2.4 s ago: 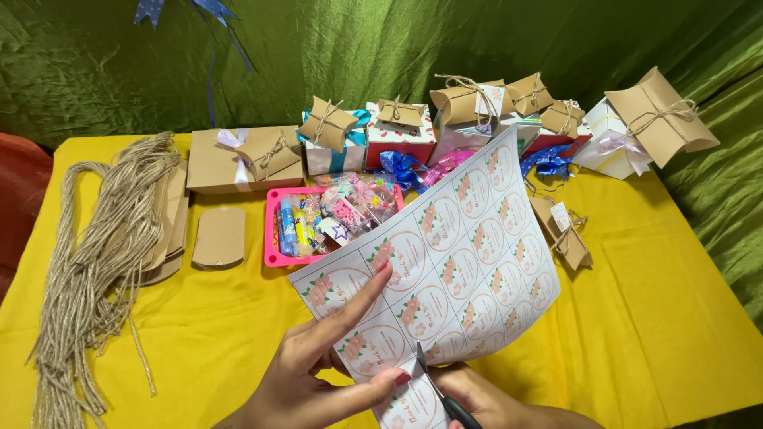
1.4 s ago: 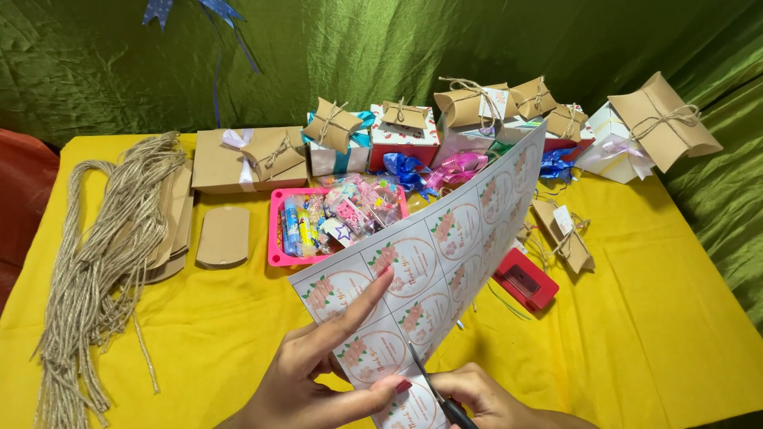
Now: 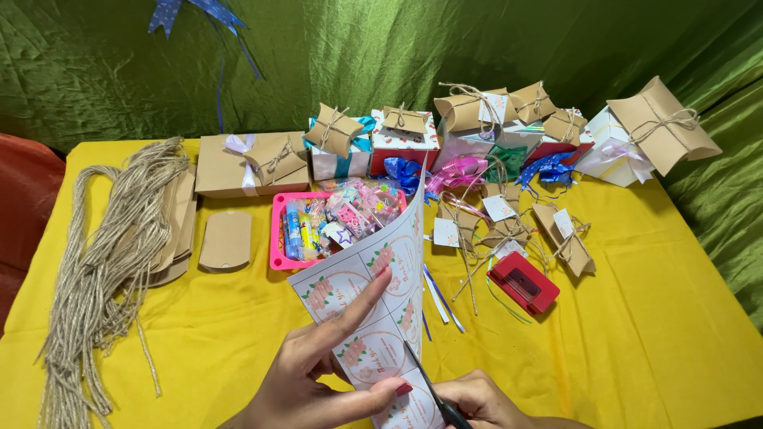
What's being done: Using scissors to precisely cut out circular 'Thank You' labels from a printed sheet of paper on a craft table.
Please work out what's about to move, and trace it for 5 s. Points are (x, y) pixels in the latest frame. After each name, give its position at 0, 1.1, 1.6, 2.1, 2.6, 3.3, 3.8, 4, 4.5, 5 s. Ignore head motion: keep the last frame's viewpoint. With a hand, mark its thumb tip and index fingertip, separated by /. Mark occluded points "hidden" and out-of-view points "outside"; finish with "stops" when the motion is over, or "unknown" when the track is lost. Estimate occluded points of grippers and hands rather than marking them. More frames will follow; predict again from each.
printed sheet of Thank You labels: (387, 292) (393, 302) (409, 298) (418, 297) (418, 294) (425, 296) (428, 292) (426, 298) (448, 291) (438, 298)
black-handled scissors: (436, 397) (436, 395) (444, 394) (447, 392) (449, 394) (454, 391) (452, 391) (454, 393) (447, 390) (445, 394)
left hand: (402, 387)/(384, 276) (409, 403)/(400, 289) (417, 403)/(412, 291) (425, 411)/(421, 298) (428, 408)/(422, 296) (435, 410)/(430, 304) (435, 412)/(429, 306) (433, 416)/(422, 301) (410, 377)/(423, 316) (413, 378)/(414, 320)
right hand: (448, 423)/(446, 421) outside/(420, 419) (455, 421)/(435, 419) (457, 421)/(440, 419) (457, 420)/(445, 418) (467, 419)/(456, 417) (459, 418)/(450, 420) (465, 421)/(447, 419) (446, 417)/(432, 407) outside/(414, 419)

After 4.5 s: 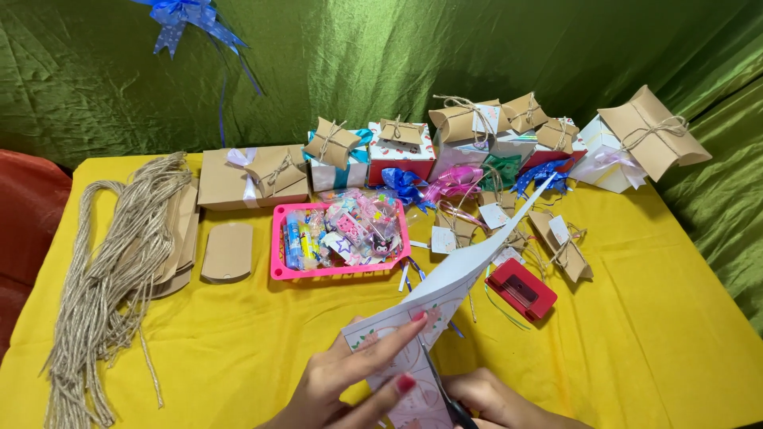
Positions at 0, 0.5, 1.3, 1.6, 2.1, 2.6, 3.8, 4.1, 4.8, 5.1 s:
printed sheet of Thank You labels: (441, 296) (432, 303) (422, 293) (420, 298) (413, 295) (432, 297) (426, 296) (431, 291) (420, 289) (416, 286)
black-handled scissors: (445, 394) (442, 398) (441, 398) (440, 398) (440, 402) (452, 400) (450, 398) (450, 394) (449, 382) (446, 376)
left hand: (406, 380)/(417, 320) (410, 381)/(409, 324) (408, 380)/(407, 323) (408, 381)/(405, 321) (410, 388)/(410, 322) (422, 398)/(426, 326) (426, 392)/(424, 317) (425, 389)/(423, 313) (428, 384)/(425, 305) (424, 376)/(424, 299)
right hand: (443, 420)/(430, 412) outside/(413, 424) outside/(414, 424) outside/(417, 423) outside/(406, 425) outside/(458, 425) (449, 426)/(437, 420) (461, 424)/(443, 423) (468, 418)/(450, 413) (462, 407)/(442, 413)

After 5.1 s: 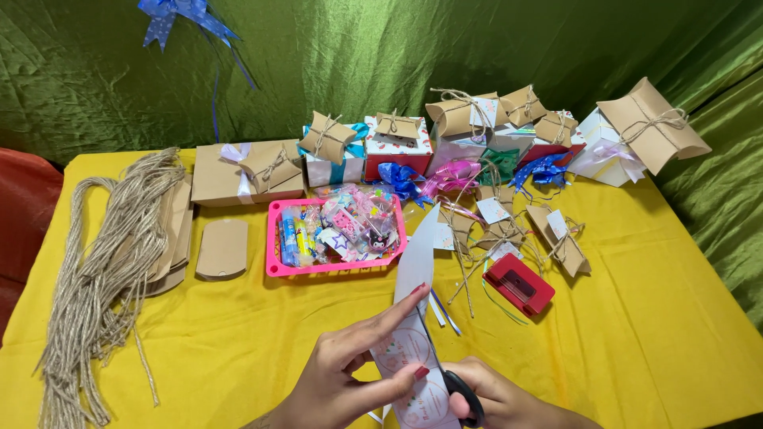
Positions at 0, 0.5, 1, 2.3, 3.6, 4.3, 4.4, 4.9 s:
printed sheet of Thank You labels: (411, 281) (342, 314) (264, 351) stops
black-handled scissors: (442, 372) (424, 334) (440, 325) (369, 373) (535, 308) (434, 368) (437, 366) (440, 360)
strip of four Thank You labels: hidden (374, 352) (336, 274) (315, 267) (386, 291) (316, 339) (310, 335) (326, 331)
left hand: (420, 372)/(419, 294) (377, 330)/(353, 231) (341, 271)/(320, 205) (367, 282)/(374, 287) (411, 333)/(406, 248) (416, 326)/(390, 286) (413, 324)/(394, 309) (417, 322)/(399, 319)
right hand: (458, 403)/(439, 409) (444, 354)/(429, 375) (402, 352)/(421, 324) (386, 371)/(368, 342) (482, 306)/(486, 299) (420, 411)/(401, 393) (423, 407)/(415, 398) (424, 394)/(429, 398)

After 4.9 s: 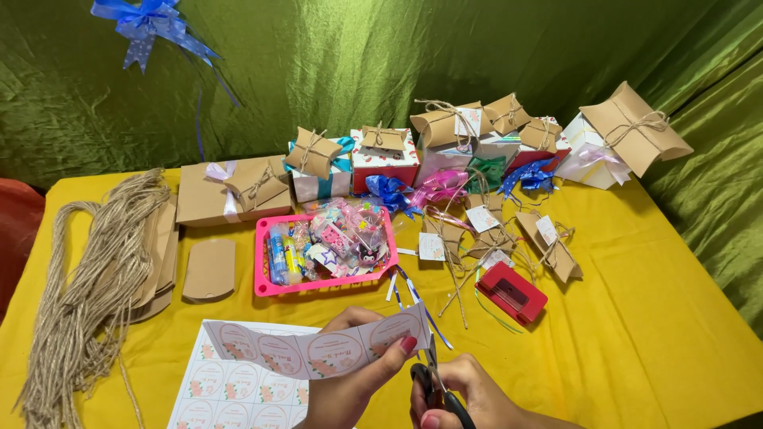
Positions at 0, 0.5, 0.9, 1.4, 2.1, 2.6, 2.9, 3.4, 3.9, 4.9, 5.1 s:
strip of four Thank You labels: (316, 354) (320, 348) (317, 349) (315, 353) (315, 352) (318, 360) (311, 381) (308, 388) (311, 373) (317, 368) (316, 368)
left hand: (408, 340)/(390, 338) (411, 338)/(393, 336) (411, 337)/(390, 333) (412, 338)/(396, 334) (410, 340)/(391, 335) (414, 349)/(392, 343) (414, 353)/(391, 356) (415, 360)/(391, 353) (417, 356)/(397, 353) (414, 356)/(395, 322) (413, 354)/(394, 322)
right hand: (418, 417)/(425, 418) (417, 407)/(422, 407) (415, 402)/(427, 405) (421, 399)/(431, 404) (419, 400)/(442, 408) (430, 417)/(438, 420) (421, 417)/(434, 421) (416, 415)/(432, 420) (426, 415)/(439, 418) (428, 412)/(450, 419) (427, 411)/(453, 418)

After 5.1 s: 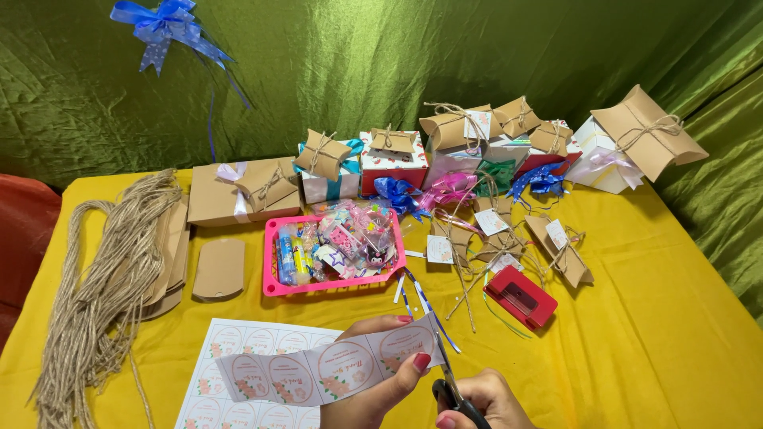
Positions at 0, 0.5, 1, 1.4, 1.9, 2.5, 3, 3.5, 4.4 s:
strip of four Thank You labels: (324, 372) (319, 378) (313, 390) (314, 388) (315, 384) (317, 370) (324, 374) (324, 373) (331, 382)
left hand: (422, 360)/(402, 327) (421, 362)/(405, 334) (426, 364)/(412, 346) (426, 362)/(413, 346) (424, 361)/(411, 344) (423, 359)/(410, 342) (434, 368)/(424, 347) (433, 367)/(423, 348) (443, 372)/(429, 380)

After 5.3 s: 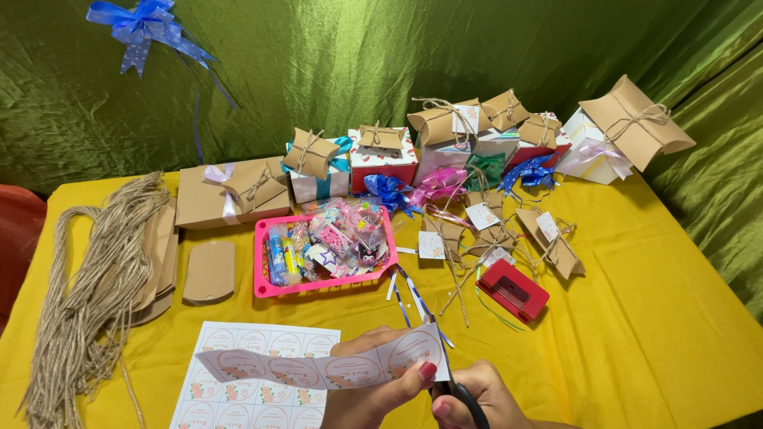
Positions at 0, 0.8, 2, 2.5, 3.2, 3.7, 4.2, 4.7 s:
black-handled scissors: (452, 383) (495, 299) hidden (413, 363) (419, 371) stops
strip of four Thank You labels: (322, 372) (331, 324) (296, 330) (329, 347) (338, 354) stops
left hand: (434, 367)/(423, 375) (390, 315)/(392, 282) (354, 313)/(331, 294) (383, 336)/(360, 325) (390, 346)/(371, 339) (392, 348)/(371, 337) (392, 346)/(373, 337) (392, 345)/(368, 334)
right hand: (436, 404)/(461, 416) (461, 305)/(461, 307) unknown

